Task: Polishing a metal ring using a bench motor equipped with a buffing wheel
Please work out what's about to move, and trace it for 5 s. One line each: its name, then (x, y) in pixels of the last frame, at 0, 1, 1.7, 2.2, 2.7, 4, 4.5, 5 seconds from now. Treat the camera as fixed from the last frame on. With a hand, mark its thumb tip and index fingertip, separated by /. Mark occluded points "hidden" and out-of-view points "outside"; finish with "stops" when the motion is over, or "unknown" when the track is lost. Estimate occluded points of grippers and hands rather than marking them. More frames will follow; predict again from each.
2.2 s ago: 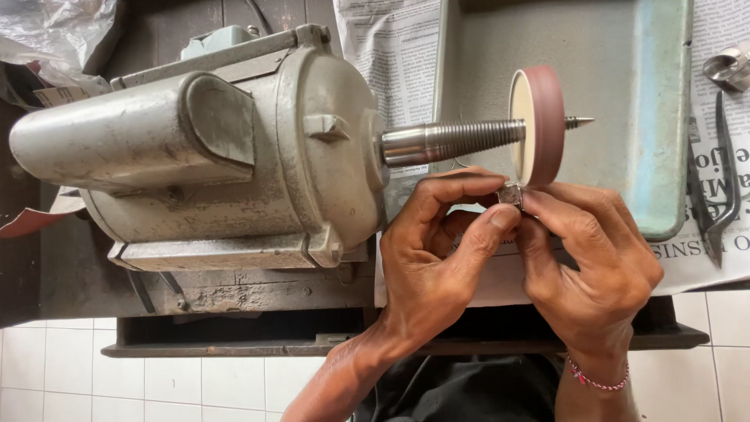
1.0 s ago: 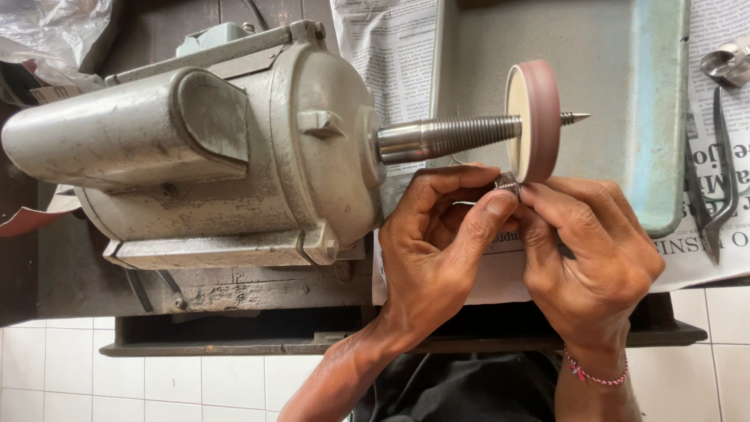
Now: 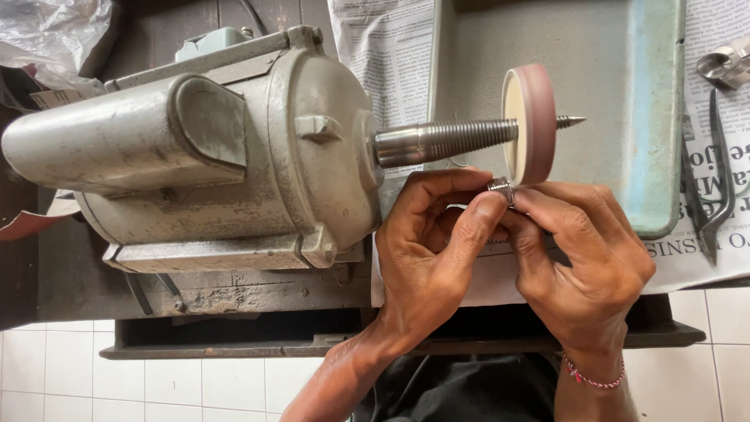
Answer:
wide silver ring: (502, 191) (508, 194) (506, 192) (506, 186) (504, 205) (503, 208) (503, 195) (506, 190)
left hand: (494, 202)/(483, 180) (502, 212)/(493, 183) (499, 204)/(492, 183) (498, 202)/(492, 176) (500, 224)/(487, 191) (501, 224)/(491, 190) (503, 215)/(491, 183) (503, 211)/(490, 177)
right hand: (527, 199)/(517, 199) (519, 195)/(522, 199) (519, 192)/(520, 195) (523, 188)/(519, 191) (515, 206)/(515, 206) (513, 210)/(519, 212) (514, 197)/(520, 201) (522, 193)/(521, 198)

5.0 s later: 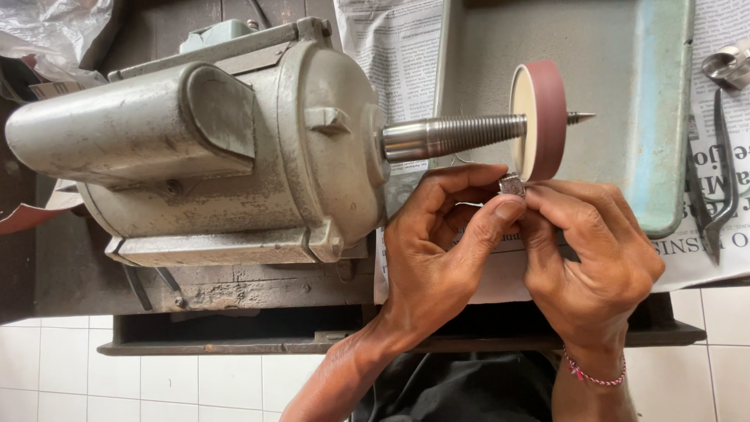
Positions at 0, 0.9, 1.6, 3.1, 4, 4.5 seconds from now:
wide silver ring: (512, 186) (510, 179) (509, 178) (509, 210) (510, 206) (514, 214)
left hand: (509, 207)/(496, 173) (508, 198)/(501, 172) (506, 193)/(503, 177) (521, 234)/(503, 192) (497, 217)/(508, 180) (504, 219)/(508, 199)
right hand: (528, 190)/(527, 194) (535, 190)/(525, 188) (539, 191)/(523, 187) (530, 210)/(528, 218) (541, 218)/(550, 224) (538, 227)/(550, 233)

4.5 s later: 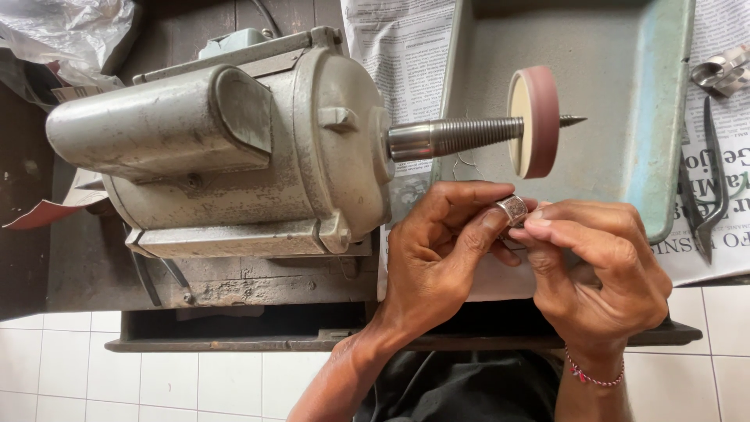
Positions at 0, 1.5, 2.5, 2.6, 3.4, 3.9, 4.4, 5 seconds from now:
wide silver ring: (512, 211) (522, 212) (510, 189) (510, 189) (511, 180) (510, 176) (511, 175) (511, 190)
left hand: (503, 215)/(507, 196) (506, 220)/(511, 195) (497, 199)/(503, 179) (496, 199)/(504, 176) (502, 191)/(504, 169) (501, 188)/(506, 172) (504, 186)/(504, 174) (498, 203)/(501, 183)
right hand: (535, 224)/(547, 229) (548, 214)/(561, 218) (533, 192)/(532, 186) (533, 191)/(532, 187) (535, 188)/(534, 177) (532, 186)/(536, 177) (533, 184)/(536, 178) (533, 196)/(533, 188)

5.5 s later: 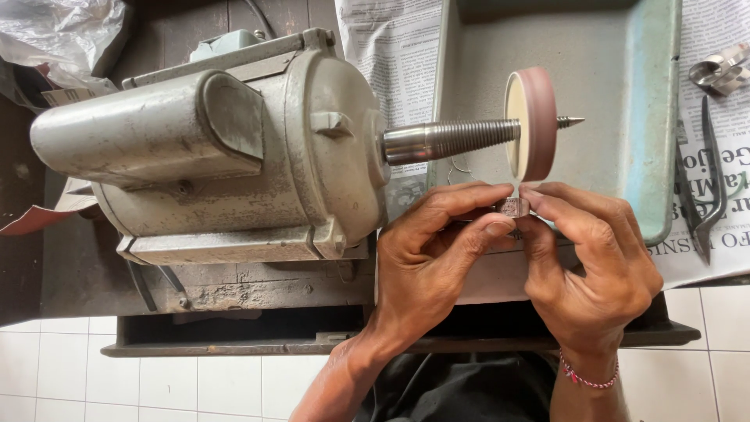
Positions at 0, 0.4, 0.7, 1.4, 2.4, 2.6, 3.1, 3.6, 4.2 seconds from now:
wide silver ring: (514, 207) (512, 206) (513, 196) (513, 184) (511, 179) (510, 179) (519, 210) (511, 217) (513, 221)
left hand: (503, 224)/(505, 191) (501, 222)/(499, 190) (498, 213)/(498, 187) (502, 195)/(501, 170) (505, 190)/(503, 174) (504, 191)/(504, 173) (501, 218)/(510, 190) (526, 241)/(518, 196) (520, 242)/(520, 200)
right hand: (532, 202)/(534, 198) (527, 202)/(532, 198) (532, 199)/(534, 190) (536, 192)/(534, 182) (532, 186)/(532, 183) (533, 188)/(529, 183) (538, 211)/(547, 213) (525, 223)/(536, 225) (530, 223)/(535, 225)

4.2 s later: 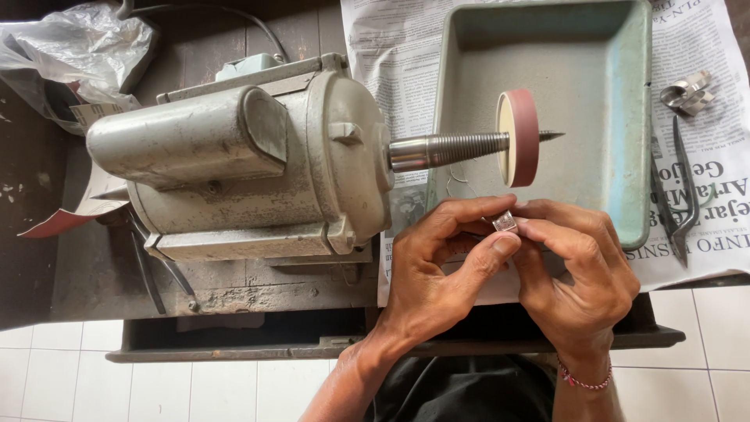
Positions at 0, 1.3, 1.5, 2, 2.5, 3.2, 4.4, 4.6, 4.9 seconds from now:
wide silver ring: (504, 223) (499, 196) (498, 193) (499, 190) (498, 188) (497, 185) (503, 214) stops
left hand: (511, 240)/(510, 203) (499, 218)/(491, 186) (498, 212)/(491, 183) (500, 206)/(492, 182) (499, 203)/(494, 182) (497, 198)/(494, 186) (504, 233)/(491, 198) (507, 236)/(482, 191) (506, 240)/(482, 191)
right hand: (520, 225)/(524, 227) (521, 206)/(515, 205) (522, 205)/(513, 201) (527, 201)/(512, 197) (527, 201)/(513, 193) (521, 200)/(512, 190) (517, 219)/(518, 220) stops

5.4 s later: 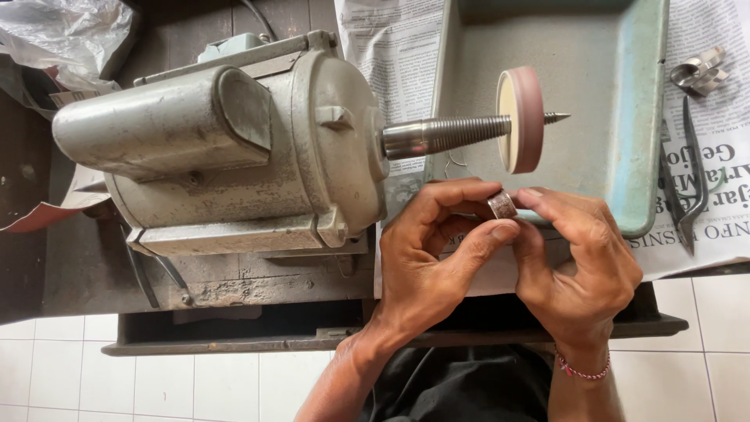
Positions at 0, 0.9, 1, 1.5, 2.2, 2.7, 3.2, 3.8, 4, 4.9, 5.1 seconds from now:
wide silver ring: (502, 206) (505, 195) (504, 193) (504, 186) (501, 177) stops
left hand: (509, 228)/(491, 189) (499, 206)/(498, 185) (498, 204)/(497, 183) (500, 197)/(495, 176) (500, 187)/(495, 165) (503, 181)/(499, 167) (501, 180)/(499, 171) (506, 183)/(497, 173) (505, 180)/(497, 172) (507, 182)/(500, 178) (506, 181)/(500, 179)
right hand: (520, 214)/(533, 200) (536, 198)/(529, 184) (534, 199)/(528, 184) (527, 194)/(526, 182) (527, 189)/(523, 177) (528, 184)/(523, 178) (528, 182)/(523, 176) (530, 184)/(525, 178) (529, 182)/(520, 177) (530, 190)/(525, 180) (532, 190)/(526, 181)

